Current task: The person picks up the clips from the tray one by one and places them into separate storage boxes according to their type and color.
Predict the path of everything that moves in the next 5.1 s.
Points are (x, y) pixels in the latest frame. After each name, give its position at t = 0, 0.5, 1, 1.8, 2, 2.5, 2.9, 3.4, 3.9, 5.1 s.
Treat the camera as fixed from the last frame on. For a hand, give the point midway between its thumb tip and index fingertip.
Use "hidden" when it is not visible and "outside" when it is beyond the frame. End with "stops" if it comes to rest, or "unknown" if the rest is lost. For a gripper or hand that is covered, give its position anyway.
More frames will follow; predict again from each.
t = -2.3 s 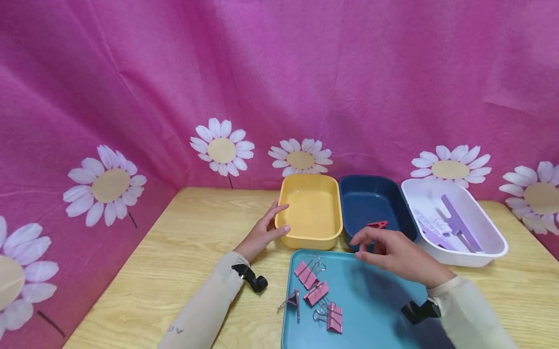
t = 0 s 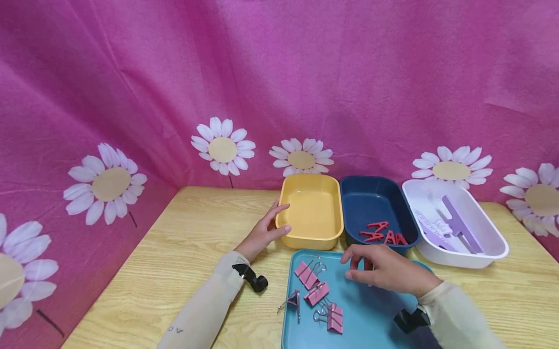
pink binder clip: (335, 318) (335, 318) (335, 318) (335, 318) (335, 318) (335, 318) (335, 318) (333, 318) (333, 319) (343, 305)
pink binder clip: (317, 294) (317, 294) (317, 294) (317, 294) (317, 294) (317, 294) (317, 294) (317, 294) (317, 294) (328, 289)
right hand: (345, 266) (344, 269) (341, 272) (336, 295) (334, 300) (328, 306) (326, 309) (324, 314) (326, 317) (337, 303)

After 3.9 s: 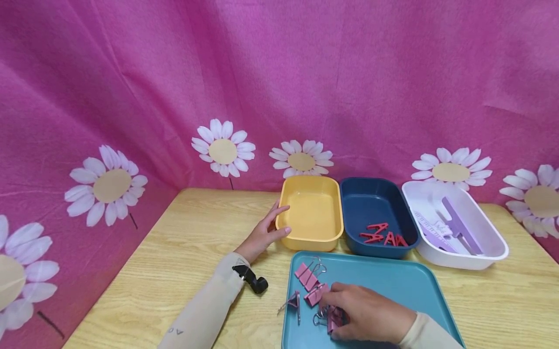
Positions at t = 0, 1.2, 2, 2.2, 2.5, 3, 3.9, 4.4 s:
pink binder clip: (333, 321) (343, 306) (348, 299) (348, 298) (348, 296) (350, 292) stops
pink binder clip: (316, 296) (328, 291) (333, 292) stops
right hand: (326, 318) (337, 304) (339, 297) (340, 296) (340, 294) (342, 290) stops

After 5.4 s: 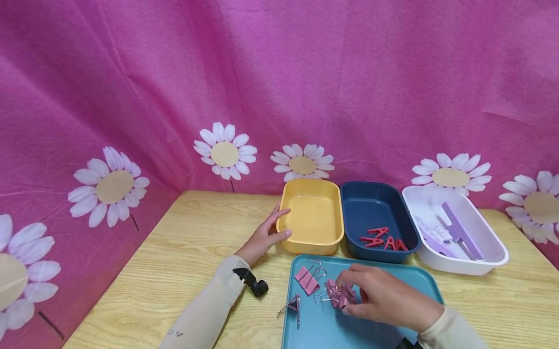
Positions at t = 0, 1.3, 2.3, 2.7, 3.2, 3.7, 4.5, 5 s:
pink binder clip: (347, 296) (343, 301) (339, 306) (340, 304) (342, 298) (341, 285) (345, 263) (338, 245)
right hand: (338, 296) (333, 298) (330, 300) (331, 297) (332, 294) (333, 286) (340, 261) (336, 244)

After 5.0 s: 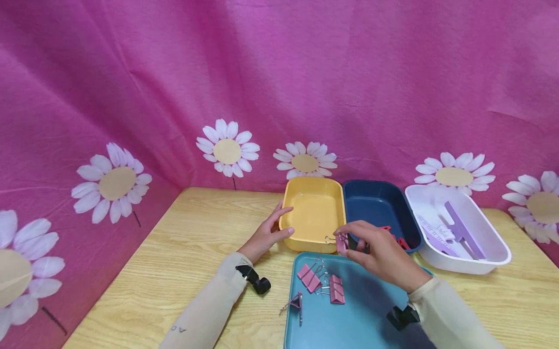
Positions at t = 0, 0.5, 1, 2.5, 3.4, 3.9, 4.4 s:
pink binder clip: (341, 243) (336, 233) (333, 232) (327, 229) stops
right hand: (339, 242) (334, 231) (332, 227) (343, 252) (335, 278) (332, 283) (331, 284)

